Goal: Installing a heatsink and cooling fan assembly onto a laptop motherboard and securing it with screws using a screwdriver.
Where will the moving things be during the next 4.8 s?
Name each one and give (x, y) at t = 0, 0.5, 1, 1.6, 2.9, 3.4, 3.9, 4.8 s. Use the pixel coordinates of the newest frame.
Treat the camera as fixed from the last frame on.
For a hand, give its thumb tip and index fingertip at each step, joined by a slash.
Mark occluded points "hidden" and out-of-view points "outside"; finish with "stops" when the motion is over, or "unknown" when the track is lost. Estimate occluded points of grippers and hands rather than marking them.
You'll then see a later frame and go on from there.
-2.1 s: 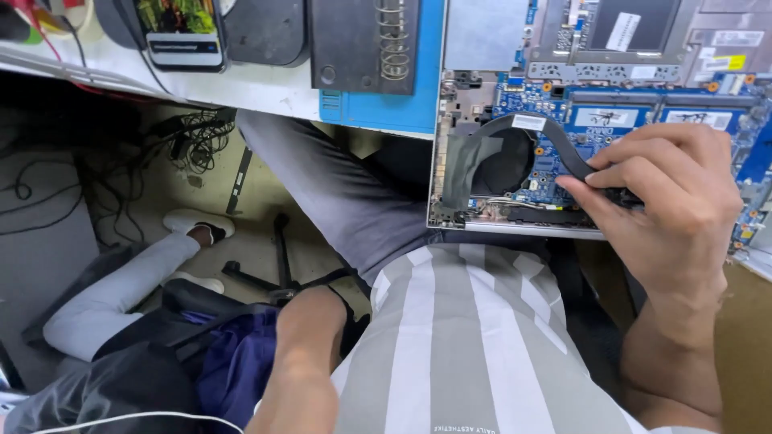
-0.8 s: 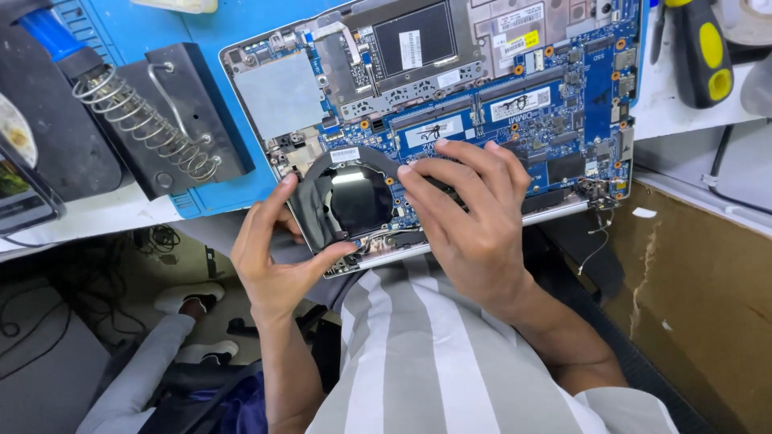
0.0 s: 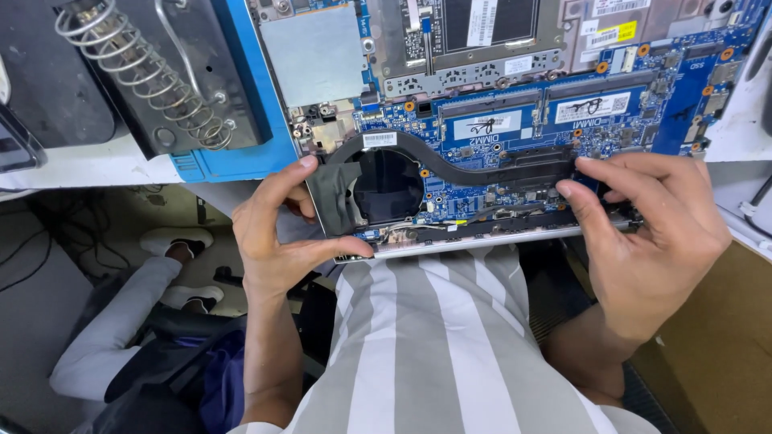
black heatsink with curved heat pipe: (428, 159) (428, 159) (429, 158) (427, 148) (447, 149) (442, 149) (426, 164) (435, 166)
left hand: (370, 252)/(305, 166) (370, 246)/(308, 163) (355, 233)/(304, 162) (502, 247)/(521, 210) (513, 215)/(571, 192) (522, 209)/(568, 186) (506, 214)/(559, 193) (519, 206)/(565, 188)
right hand: (558, 172)/(588, 158) (557, 172)/(585, 151) (556, 169)/(589, 146) (566, 167)/(587, 127) unknown

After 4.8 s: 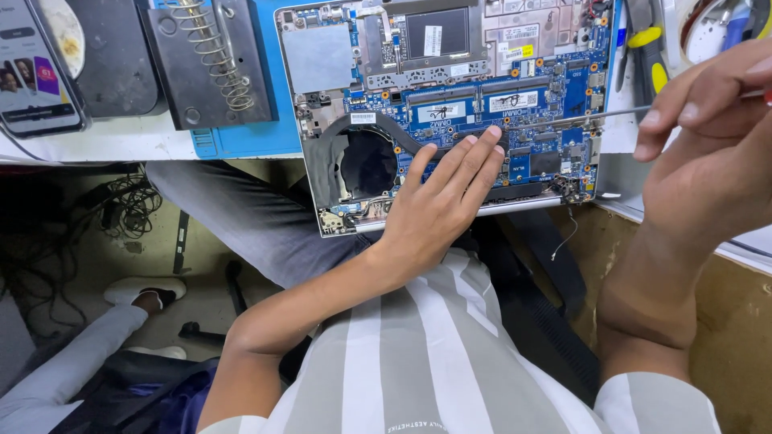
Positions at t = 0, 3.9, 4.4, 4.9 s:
black heatsink with curved heat pipe: (405, 140) (393, 142) (458, 148) (455, 149)
long screwdriver with red handle: (657, 107) (623, 115) (603, 142) (583, 169)
left hand: (470, 171)/(499, 149) (587, 164)/(617, 124) (442, 160)/(440, 147) (445, 157)/(436, 155)
right hand: outside/(733, 88) (622, 147)/(632, 141) unknown

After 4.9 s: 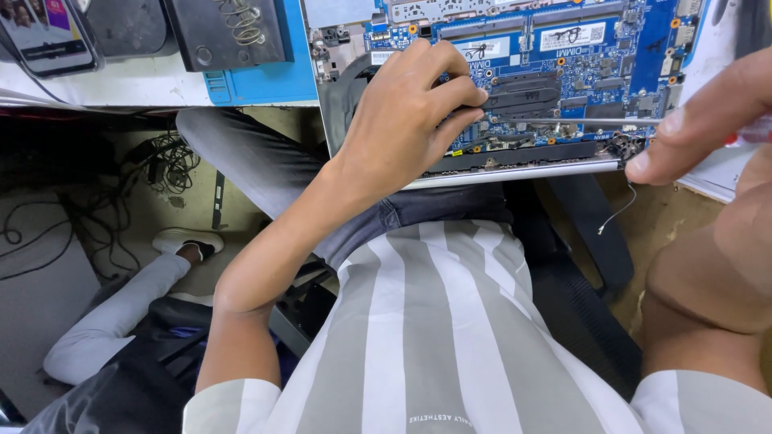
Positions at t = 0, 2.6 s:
right hand: (705, 207)/(655, 127) (645, 159)/(701, 148)

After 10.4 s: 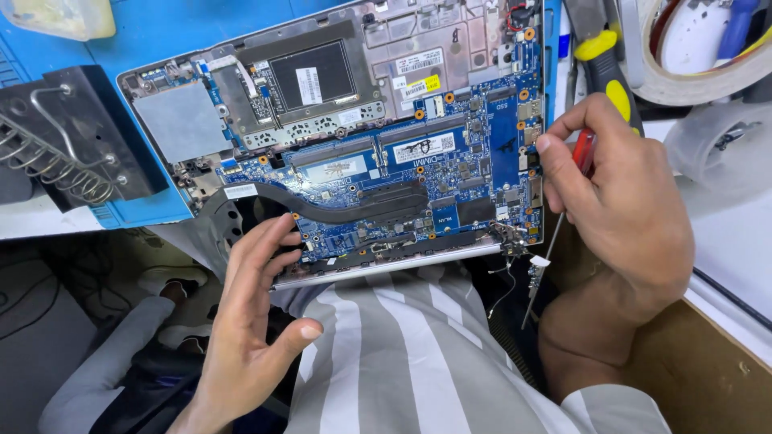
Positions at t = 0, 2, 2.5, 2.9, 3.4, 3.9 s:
long screwdriver with red handle: (558, 223) hidden (628, 227) (580, 255) (469, 318) (533, 289)
open laptop chassis with blue motherboard: (356, 142) (348, 182) stops
left hand: (312, 315)/(290, 220) (344, 268)/(321, 253) (341, 280)/(309, 259) (349, 277)/(315, 255) (305, 259)/(320, 254) (299, 263)/(315, 259)

